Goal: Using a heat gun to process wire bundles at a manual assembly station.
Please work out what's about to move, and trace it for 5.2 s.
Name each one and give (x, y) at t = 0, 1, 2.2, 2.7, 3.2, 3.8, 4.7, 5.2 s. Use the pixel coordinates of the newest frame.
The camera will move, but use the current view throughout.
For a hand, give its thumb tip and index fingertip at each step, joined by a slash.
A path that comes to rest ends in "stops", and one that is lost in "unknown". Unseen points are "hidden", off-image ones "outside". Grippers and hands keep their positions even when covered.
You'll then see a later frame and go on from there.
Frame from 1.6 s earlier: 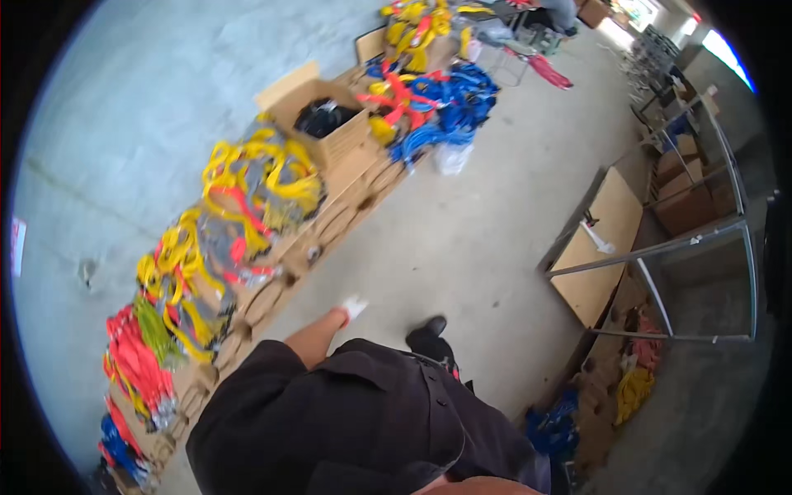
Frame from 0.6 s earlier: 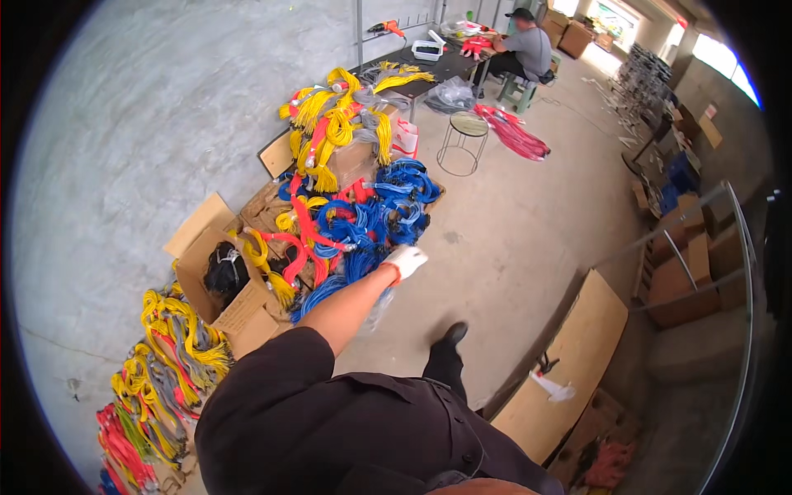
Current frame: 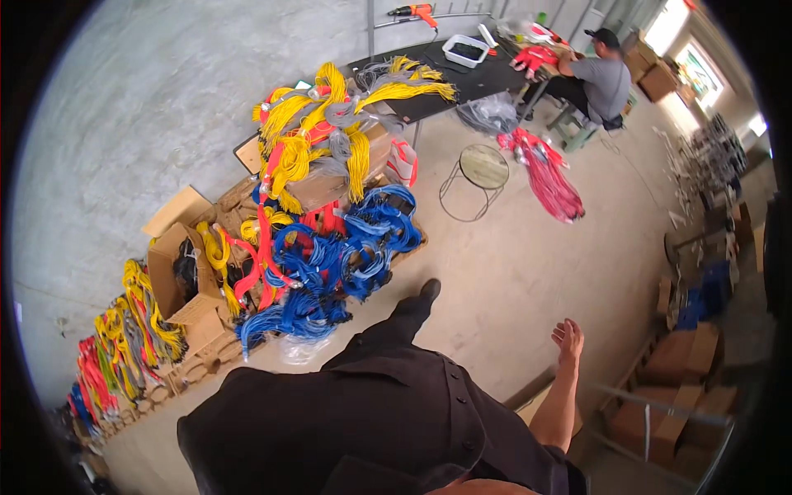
orange heat gun: (420, 11) (420, 11) (429, 5) (491, 3) (609, 59) (517, 73) (492, 70) (484, 69)
left hand: (322, 345)/(318, 344) (451, 232)/(453, 240) (449, 159)/(448, 169) (456, 117)/(455, 116) (450, 113)/(446, 105) (470, 111)/(458, 100) (467, 139)/(464, 138) (465, 139)/(462, 139)
right hand: (563, 321)/(559, 320) (583, 162)/(584, 164) (432, 32)/(433, 33) (492, 3)/(493, 2) (602, 57)/(608, 53) (542, 93)/(540, 88) (519, 82)/(516, 77) (512, 80)/(509, 74)

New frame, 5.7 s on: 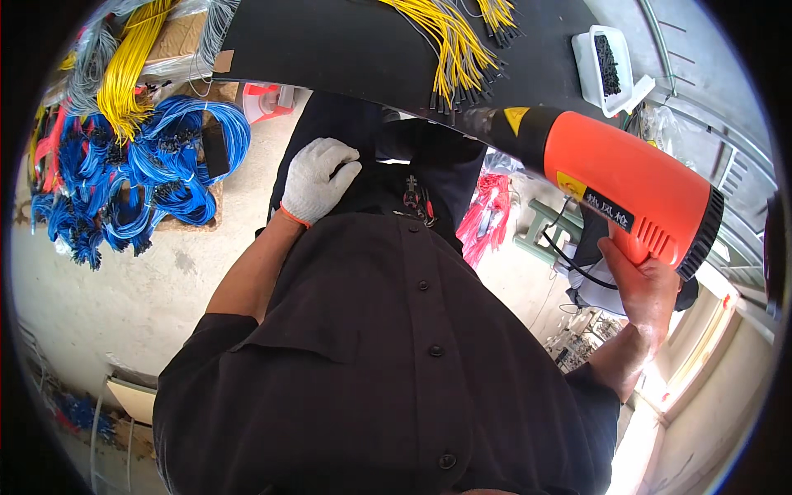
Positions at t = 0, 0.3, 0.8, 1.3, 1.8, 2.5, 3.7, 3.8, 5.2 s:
orange heat gun: (613, 177) (606, 181) (588, 180) (599, 175) (598, 174) (597, 164) (591, 167) (578, 156) (585, 187)
large yellow wire bundle: (429, 15) (429, 15) (429, 15) (429, 15) outside outside outside outside outside
left hand: (353, 165)/(350, 159) (351, 165)/(350, 158) (351, 165)/(350, 157) (400, 119)/(412, 111) (419, 64)/(430, 68) (435, 71)/(456, 68) (428, 40)/(463, 38) (422, 26)/(455, 17) (425, 60)/(439, 65)
right hand: (602, 247)/(612, 230) (601, 248)/(610, 231) (580, 241)/(591, 220) (590, 232)/(606, 214) (585, 233)/(598, 211) (587, 228)/(605, 205) (581, 229)/(597, 208) (573, 225)/(589, 202) (564, 240)/(583, 227)

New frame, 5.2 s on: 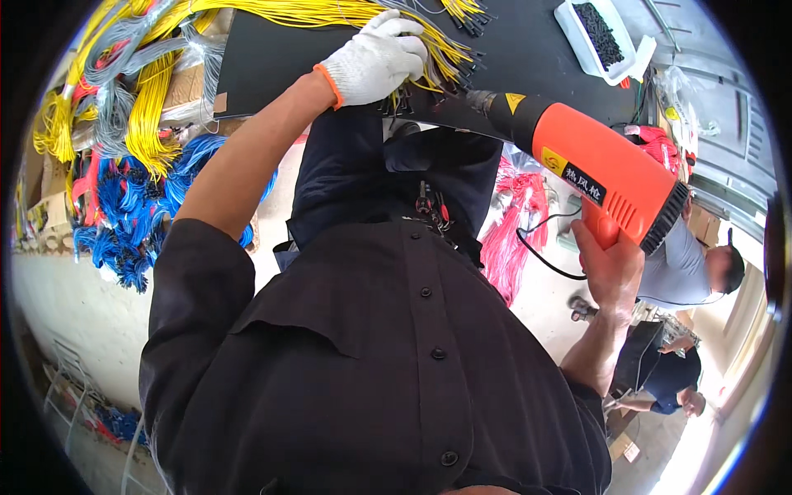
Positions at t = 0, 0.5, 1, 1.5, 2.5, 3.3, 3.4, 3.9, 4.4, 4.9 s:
orange heat gun: (592, 161) (590, 145) (587, 143) (601, 129) (591, 107) (612, 108) (602, 100) (608, 92) (654, 169) (626, 96)
large yellow wire bundle: (316, 11) (312, 7) (309, 7) (306, 6) (299, 6) (303, 2) outside outside (315, 2) (296, 3)
left hand: (405, 66)/(419, 68) (403, 75)/(414, 85) (404, 74)/(428, 73) (404, 77)/(422, 81) (413, 74)/(426, 77) (409, 41)/(434, 38) (381, 29)/(406, 15) (349, 41)/(366, 19) (421, 72)/(437, 70) (310, 37)/(307, 5)
right hand: (577, 223)/(598, 207) (587, 211)/(601, 192) (587, 212)/(599, 189) (602, 201)/(610, 203) (600, 178)/(611, 178) (619, 179)/(627, 177) (614, 172)/(622, 173) (624, 159)/(633, 159) (644, 186)/(654, 174) (638, 161)/(647, 143)

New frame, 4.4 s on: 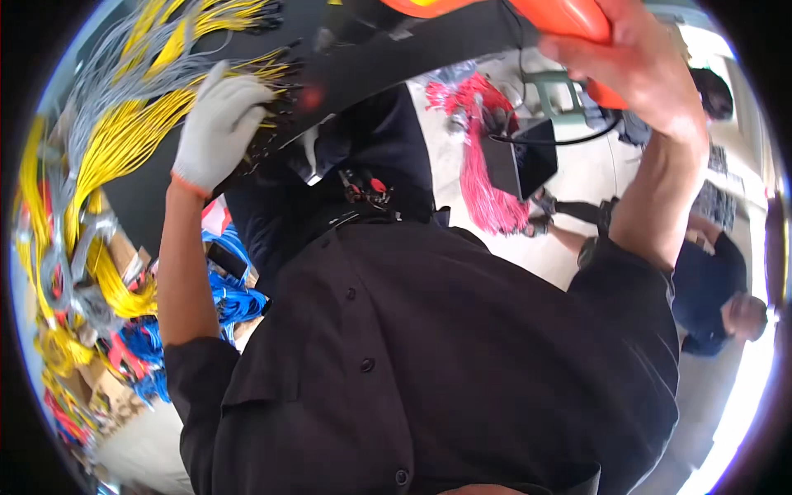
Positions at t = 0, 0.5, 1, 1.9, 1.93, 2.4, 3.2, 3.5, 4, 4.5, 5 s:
orange heat gun: (544, 12) outside outside outside outside outside outside (398, 24) (383, 54) (345, 93) (368, 139)
left hand: (251, 105)/(262, 90) (154, 163)/(128, 150) (154, 172)/(128, 162) (153, 173)/(136, 165) (153, 172)/(136, 165) (154, 170)/(139, 161) (177, 155)/(168, 135) (159, 190)/(140, 177) (154, 193)/(137, 182) (147, 197)/(133, 184) (148, 193)/(138, 176)
right hand: (544, 43)/(551, 19) (512, 19)/outside outside (516, 26)/(512, 4) (512, 29)/(506, 5) (491, 27)/(502, 14) (484, 55)/(495, 42) (475, 85)/(478, 60) (457, 119)/(443, 78) (428, 144)/(410, 103) (444, 169)/(419, 126)

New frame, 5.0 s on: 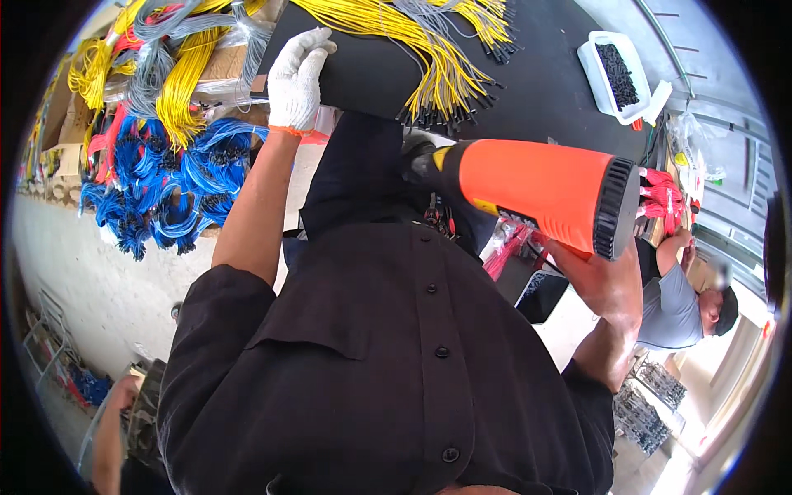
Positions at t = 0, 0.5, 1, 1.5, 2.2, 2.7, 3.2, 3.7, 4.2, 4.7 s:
orange heat gun: (532, 186) (616, 120) (616, 83) (627, 110) (613, 105) (590, 97) (599, 98) (606, 103) stops
large yellow wire bundle: (355, 15) (342, 6) (345, 12) (338, 13) stops
yellow and gray wire bundle: (478, 16) (478, 16) (478, 16) outside outside outside outside stops
left hand: (321, 51)/(329, 32) (459, 72)/(470, 58) (439, 96)/(452, 85) (473, 48)/(488, 48) (472, 38)/(487, 37) outside (472, 26)/(504, 17) (475, 44)/(504, 43) (469, 48)/(476, 55) (470, 34)/(484, 36)
right hand: (557, 238)/(566, 204) (617, 186)/(625, 189) (620, 140)/(630, 142) (625, 165)/(632, 171) (612, 161)/(620, 165) (592, 153)/(601, 151) (605, 152)/(615, 146) (604, 158)/(613, 162) (606, 163)/(614, 167) (606, 162)/(613, 168)

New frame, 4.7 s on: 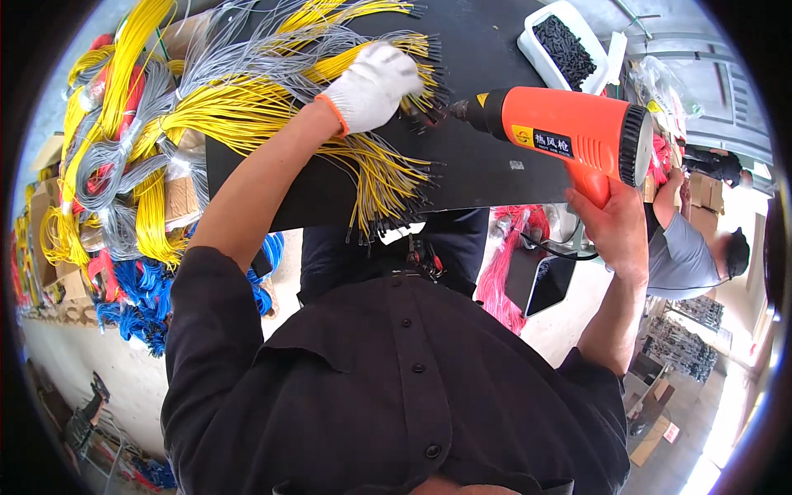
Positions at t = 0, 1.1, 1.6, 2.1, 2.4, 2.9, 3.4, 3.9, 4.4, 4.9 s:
orange heat gun: (563, 127) (560, 93) (562, 71) (556, 57) (556, 62) (585, 89) (566, 92) (574, 100) (583, 123) (567, 123)
yellow and gray wire bundle: (344, 63) (356, 60) (356, 60) (356, 60) (356, 60) (356, 60) (356, 60) (356, 60) (343, 60) (368, 57)
left hand: (397, 85)/(413, 82) (258, 195)/(272, 202) (259, 187)/(254, 171) (255, 191)/(247, 174) (252, 192)/(248, 177) (247, 196)/(252, 190) (233, 179)/(237, 165) (252, 160)/(239, 144) (393, 82)/(417, 74) (372, 82)/(390, 79)
right hand: (572, 193)/(581, 194) (578, 157)/(586, 148) (580, 138)/(588, 123) (576, 120)/(583, 106) (577, 125)/(585, 113) (590, 151)/(599, 134) (575, 163)/(580, 132) (588, 161)/(598, 148) (593, 188)/(600, 175) (579, 186)/(588, 178)

